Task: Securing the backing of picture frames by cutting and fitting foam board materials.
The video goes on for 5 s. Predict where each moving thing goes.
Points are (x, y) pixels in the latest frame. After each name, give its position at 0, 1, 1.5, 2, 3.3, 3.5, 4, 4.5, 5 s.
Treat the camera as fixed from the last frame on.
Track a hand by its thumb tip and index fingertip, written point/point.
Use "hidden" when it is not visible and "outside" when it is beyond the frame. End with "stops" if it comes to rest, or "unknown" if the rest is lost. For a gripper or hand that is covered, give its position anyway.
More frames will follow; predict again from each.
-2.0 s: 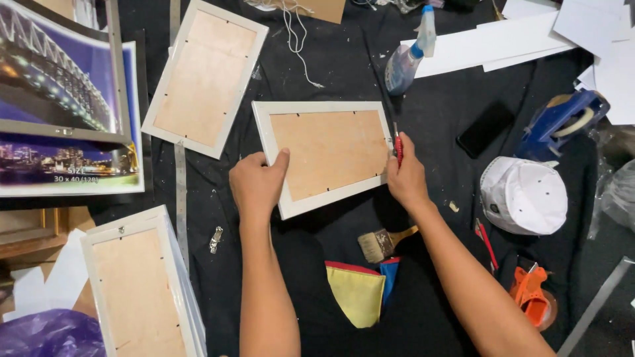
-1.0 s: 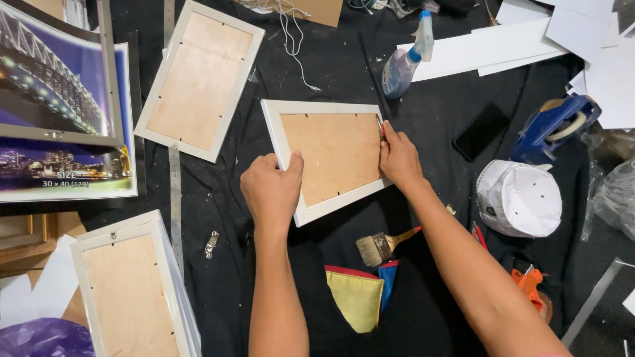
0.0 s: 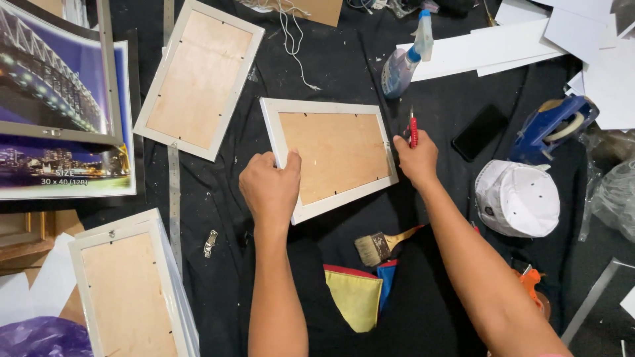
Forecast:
white picture frame with wooden backing: (333, 156) (334, 155) (332, 153) (331, 152) (328, 151) (335, 148) (529, 122) (516, 152) (512, 161)
red utility knife: (413, 131) (401, 172) (393, 161) (399, 187) (442, 181) stops
left hand: (290, 154)/(284, 175) (289, 153)/(284, 174) (289, 151)/(283, 174) (286, 148)/(281, 170) (278, 144)/(268, 164) (281, 140)/(270, 160) (360, 164)/(363, 182) (374, 182)/(382, 178) (383, 186)/(393, 179)
right hand: (396, 141)/(404, 140) (399, 178)/(403, 160) (392, 172)/(395, 155) (397, 189)/(401, 177) (389, 153)/(397, 170) (399, 153)/(404, 170) outside outside (622, 306)/outside

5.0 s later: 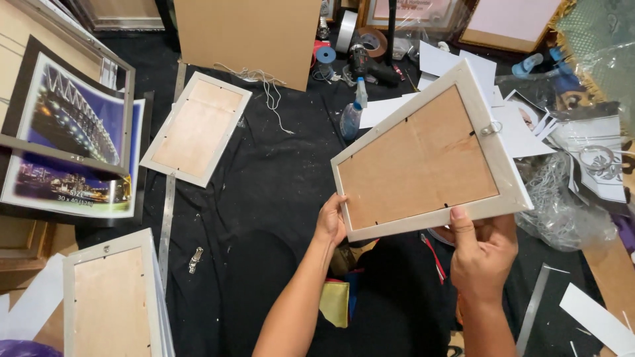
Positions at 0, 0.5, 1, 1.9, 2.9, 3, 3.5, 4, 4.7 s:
white picture frame with wooden backing: (417, 164) (399, 157) (300, 169) (204, 136) (209, 142) (197, 132) stops
white picture frame with wooden backing: (112, 311) (112, 311) (112, 311) (112, 311) (112, 311) (112, 311) (112, 311) (112, 311) (102, 321)
left hand: (341, 198)/(349, 194) (326, 189)/(329, 190) (234, 227)/(216, 204) (186, 180)/(165, 172) (193, 179)/(172, 191) (212, 174)/(178, 180) (179, 319)/(116, 333) outside outside
right hand: (459, 211)/(476, 191) (450, 206)/(475, 182) (367, 167)/(367, 162) (308, 268)/(323, 223) (309, 268)/(329, 222) (305, 267)/(326, 221) (306, 263)/(322, 220) (312, 247)/(329, 224) (316, 243)/(331, 227)

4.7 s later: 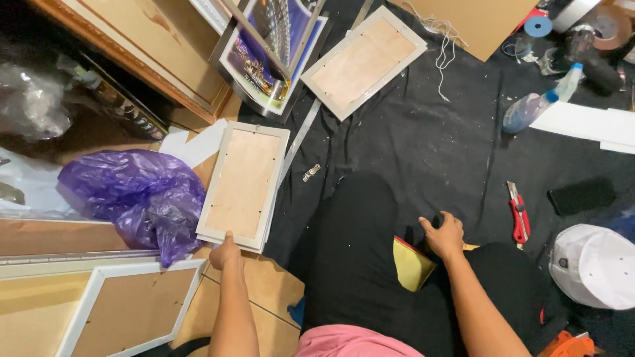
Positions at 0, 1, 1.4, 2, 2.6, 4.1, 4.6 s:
white picture frame with wooden backing: (244, 185) (240, 190) (236, 206) (403, 153) (447, 172) (448, 158) (448, 158)
spray bottle with blue collar: (532, 108) (532, 108) (532, 108) (532, 108) (532, 108) (519, 103) (506, 107)
left hand: (227, 232)/(222, 249) (262, 242)/(240, 218) (257, 261)/(239, 235) (375, 207)/(400, 171) (416, 186)/(430, 170) (420, 203)/(439, 174) (423, 193)/(435, 171)
right hand: (421, 219)/(442, 214) (327, 164)/(330, 160) (261, 208)/(263, 204) (428, 183)/(427, 176) (452, 192)/(456, 192) (499, 115)/(535, 102) (511, 233)/(524, 241)

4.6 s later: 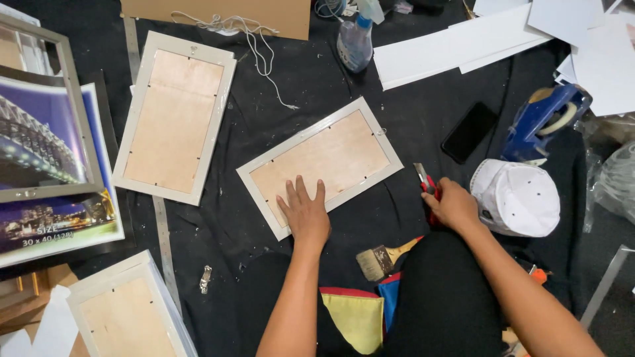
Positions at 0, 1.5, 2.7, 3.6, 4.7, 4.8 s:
white picture frame with wooden backing: (319, 167) (329, 184) (330, 180) stops
red utility knife: (428, 188) (363, 169) (291, 183) (277, 198) (309, 208) (307, 210)
left hand: (319, 219)/(318, 183) (343, 157)/(339, 140) (278, 166)/(281, 154) (267, 213)/(252, 203) (301, 231)/(297, 210) (301, 232)/(296, 211)
right hand: (425, 193)/(440, 190) (363, 162)/(363, 156) (297, 173)/(295, 176) (282, 202)/(280, 194) (320, 206)/(314, 203) (320, 208)/(314, 206)

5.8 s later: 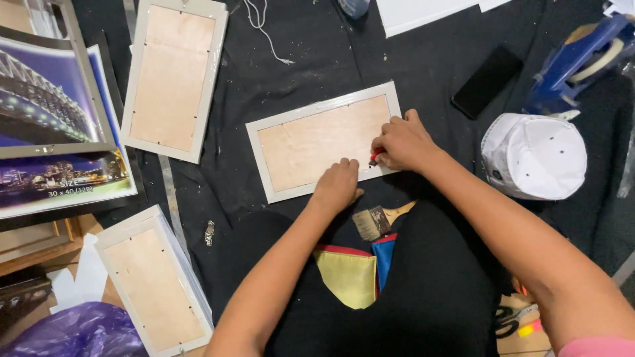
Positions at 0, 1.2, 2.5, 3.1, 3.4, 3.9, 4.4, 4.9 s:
white picture frame with wooden backing: (325, 142) (333, 148) (335, 145) (333, 144) (333, 142) (340, 140) (341, 141) (334, 140)
red utility knife: (376, 156) (367, 159) (402, 125) (425, 125) (419, 138) (409, 138) (424, 133) (440, 140)
left hand: (354, 191)/(349, 171) (335, 179)/(331, 157) (270, 146)/(256, 153) (252, 125)/(265, 139) (254, 123)/(267, 138) (257, 121)/(271, 136) (263, 121)/(272, 138) (350, 156)/(327, 116)
right hand: (379, 159)/(377, 149) (383, 144)/(384, 148) (399, 133)/(410, 130) (413, 127)/(420, 129) (408, 151)/(408, 144) (401, 143)/(410, 149) (412, 145)/(416, 144) (423, 148)/(427, 145)

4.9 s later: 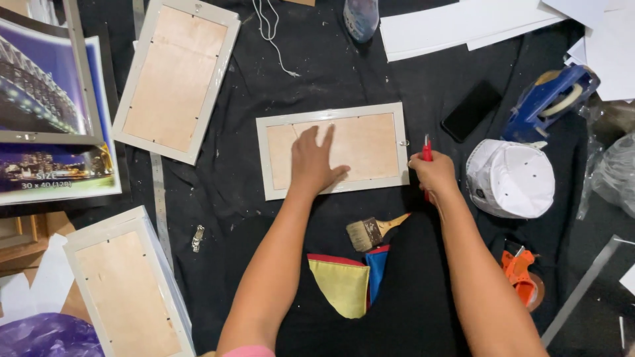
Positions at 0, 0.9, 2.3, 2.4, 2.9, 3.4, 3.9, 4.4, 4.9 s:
red utility knife: (427, 159) (411, 165) (418, 173) (418, 173) (417, 171) (418, 171) (340, 197) (304, 189) (302, 190)
left hand: (347, 167)/(327, 128) (379, 185)/(372, 178) (388, 184)/(378, 146) (394, 182)/(387, 147) (405, 164)/(401, 142) (349, 153)/(340, 131) (272, 180)/(250, 171) (269, 177)/(254, 173) (270, 177)/(256, 172)
right hand: (412, 164)/(414, 162) (404, 179)/(402, 173) (404, 172)/(403, 173) (404, 173)/(403, 172) (407, 173)/(405, 169) (407, 175)/(412, 171) (345, 201)/(340, 187) (304, 194)/(316, 185) (306, 194)/(313, 187)

